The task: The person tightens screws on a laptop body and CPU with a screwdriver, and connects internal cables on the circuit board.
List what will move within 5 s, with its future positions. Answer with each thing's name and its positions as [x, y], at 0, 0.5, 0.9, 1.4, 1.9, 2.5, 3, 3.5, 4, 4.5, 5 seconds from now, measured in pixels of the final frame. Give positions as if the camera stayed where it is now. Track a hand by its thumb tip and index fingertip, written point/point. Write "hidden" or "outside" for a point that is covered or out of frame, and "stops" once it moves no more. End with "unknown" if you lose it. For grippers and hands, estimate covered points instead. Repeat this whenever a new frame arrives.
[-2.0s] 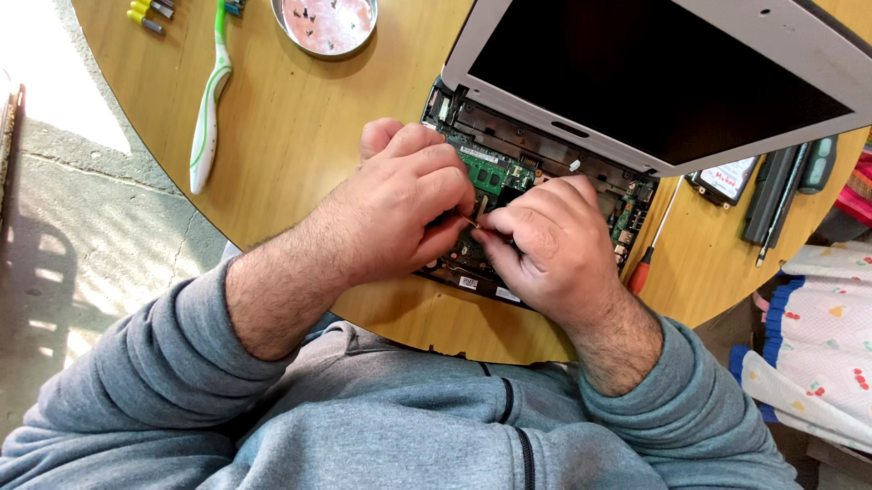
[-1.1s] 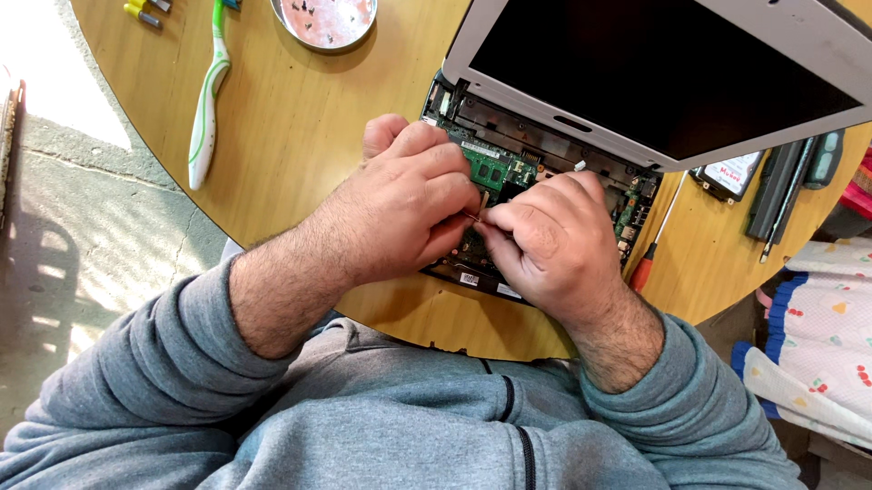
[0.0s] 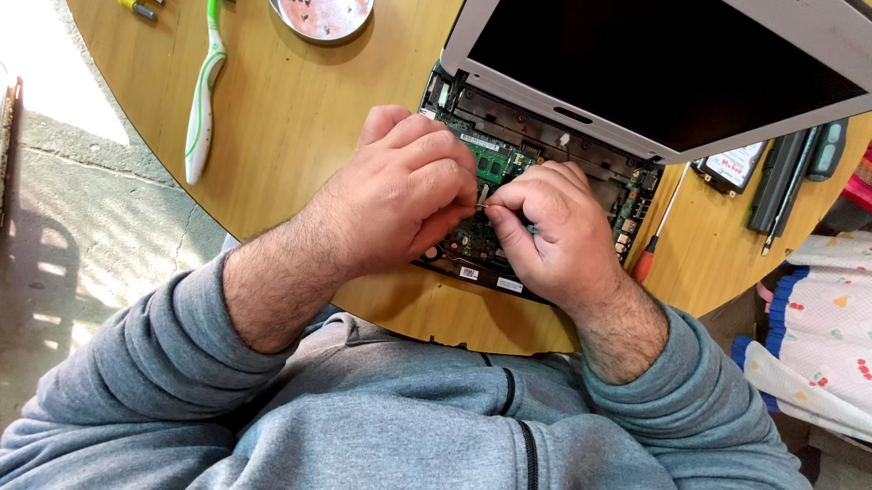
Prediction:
left hand: [465, 193]/[461, 202] [468, 192]/[457, 206] [467, 198]/[456, 206] [462, 208]/[457, 202] [457, 207]/[456, 201] [462, 212]/[461, 196] [462, 212]/[462, 196] [479, 201]/[463, 202] [470, 209]/[464, 214] [468, 182]/[461, 209] [461, 178]/[461, 193]

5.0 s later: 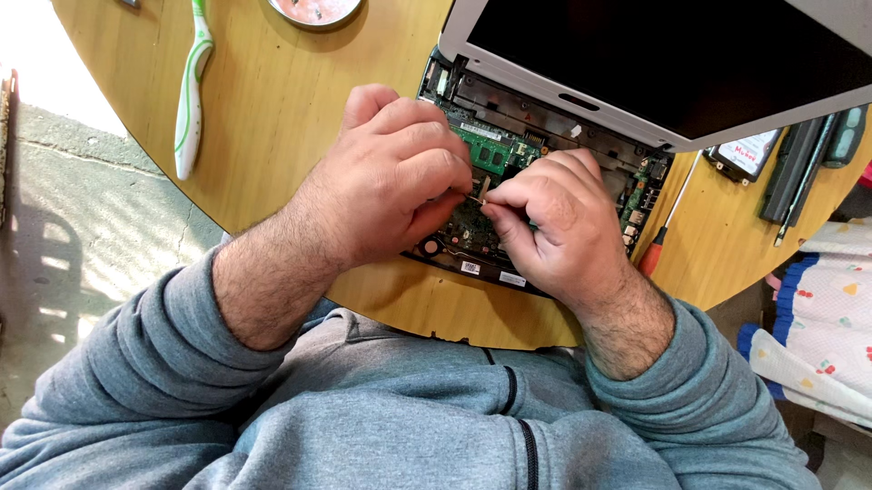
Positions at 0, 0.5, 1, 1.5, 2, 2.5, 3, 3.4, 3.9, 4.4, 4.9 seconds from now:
left hand: [458, 171]/[459, 187] [454, 170]/[455, 191] [462, 188]/[458, 194] [469, 180]/[457, 194] [462, 176]/[453, 201] [457, 166]/[453, 193] [452, 184]/[465, 190] [459, 188]/[471, 182] [462, 189]/[475, 185] [457, 182]/[474, 184] [454, 174]/[470, 187]

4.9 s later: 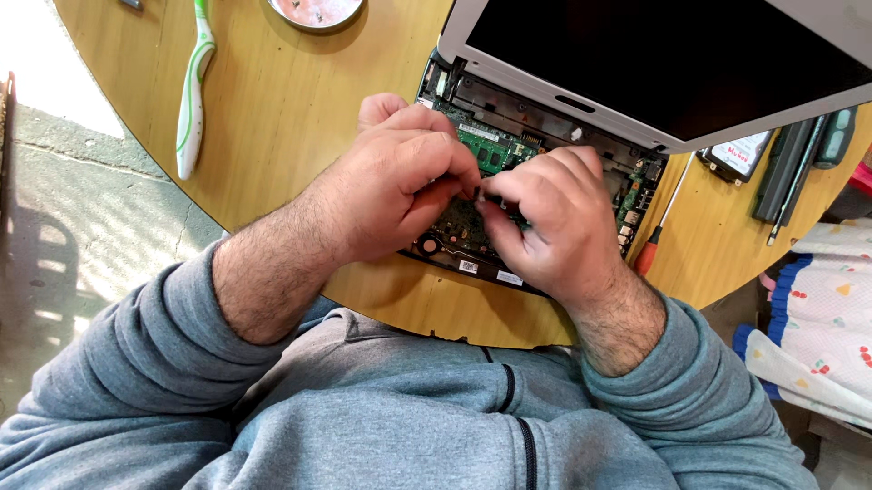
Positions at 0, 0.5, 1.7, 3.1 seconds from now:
thin internal cable with small white connector: [480, 195] [473, 195] [474, 211] [471, 225]
left hand: [453, 173]/[469, 186] [458, 177]/[467, 185] [463, 199]/[459, 206] [448, 230]/[435, 227]
right hand: [484, 195]/[487, 188] [477, 194]/[487, 198] [475, 209]/[485, 206] [479, 221]/[486, 222]

